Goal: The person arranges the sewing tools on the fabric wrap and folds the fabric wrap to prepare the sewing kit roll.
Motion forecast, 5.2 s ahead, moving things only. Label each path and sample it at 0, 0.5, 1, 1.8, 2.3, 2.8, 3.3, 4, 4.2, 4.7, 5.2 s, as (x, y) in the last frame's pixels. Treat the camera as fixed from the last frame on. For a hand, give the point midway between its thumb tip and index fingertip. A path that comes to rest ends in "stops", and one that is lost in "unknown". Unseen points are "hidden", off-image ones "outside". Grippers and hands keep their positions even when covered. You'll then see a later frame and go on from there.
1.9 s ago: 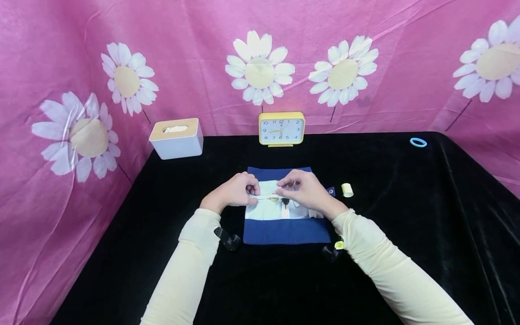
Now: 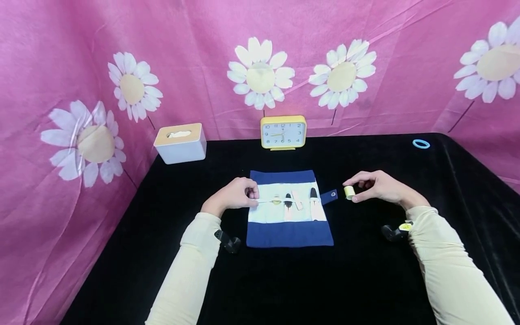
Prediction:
yellow thread spool: (349, 192) (349, 184) (301, 184) (263, 190) (262, 191) (261, 193) (262, 195) stops
left hand: (259, 203) (259, 203) (260, 202) (260, 200) (261, 199) (261, 198) (262, 198) (262, 200) (262, 200) (260, 193) (259, 175)
right hand: (356, 194) (356, 186) (306, 187) (268, 190) (268, 189) (268, 192) (269, 193) (269, 194) (268, 195) (274, 183) (305, 196)

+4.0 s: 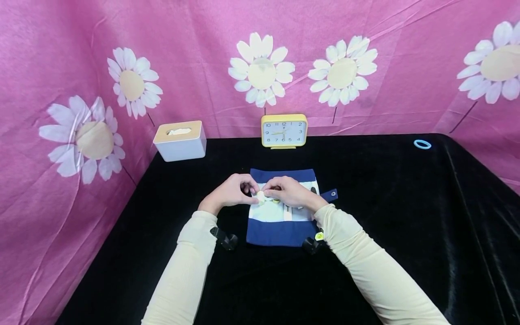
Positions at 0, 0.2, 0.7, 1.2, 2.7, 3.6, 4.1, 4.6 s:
yellow thread spool: (260, 196) (260, 197) (261, 198) (261, 198) (261, 198) (265, 204) (269, 216) (269, 216)
left hand: (262, 199) (262, 199) (260, 192) (260, 174) (260, 175) (255, 180) (257, 193) (257, 193)
right hand: (269, 193) (268, 194) (274, 182) (306, 195) (333, 234) (343, 219) (347, 208) (347, 207)

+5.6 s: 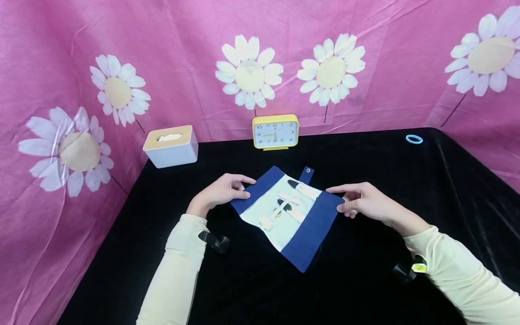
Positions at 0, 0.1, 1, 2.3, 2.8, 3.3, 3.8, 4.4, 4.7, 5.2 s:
navy fabric wrap with pale lining: (285, 213) (287, 214) (302, 217) (300, 216) (301, 215) (300, 214) (304, 225) stops
yellow thread spool: (266, 223) (270, 226) (298, 238) (297, 237) (296, 238) (298, 233) (302, 241) hidden hidden hidden
left hand: (256, 191) (257, 193) (270, 224) (269, 242) (270, 239) (270, 229) (272, 240) (272, 235) (272, 232) (267, 231)
right hand: (340, 201) (342, 197) (345, 184) (340, 245) (343, 243) (345, 235) (354, 239) (349, 230) (349, 228) (346, 224)

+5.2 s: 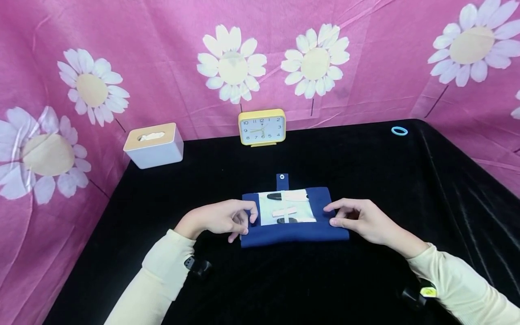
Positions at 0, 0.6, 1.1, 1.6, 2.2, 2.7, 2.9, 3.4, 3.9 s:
navy fabric wrap with pale lining: (291, 219) (291, 218) (290, 213) (289, 213) (289, 213) (289, 211) (289, 210) (293, 220) (292, 231)
left hand: (255, 230) (248, 226) (249, 217) (255, 217) (256, 226) (261, 229) (262, 225) (264, 222) (260, 224)

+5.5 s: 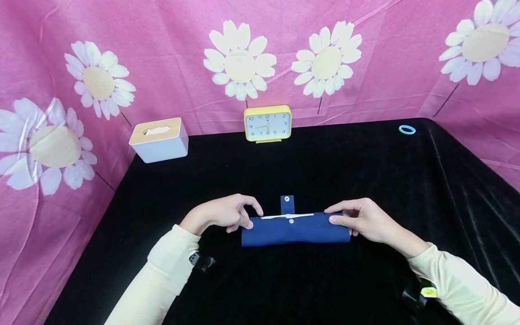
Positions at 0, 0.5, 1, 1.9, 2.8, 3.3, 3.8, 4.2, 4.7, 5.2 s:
left hand: (261, 224) (262, 221) (278, 239) (273, 234) (276, 233) (271, 224) (268, 223) (268, 220) (268, 220) (263, 216)
right hand: (334, 219) (337, 216) (329, 233) (322, 229) (303, 211) (296, 207) (295, 208) (294, 212) (292, 213) (287, 213)

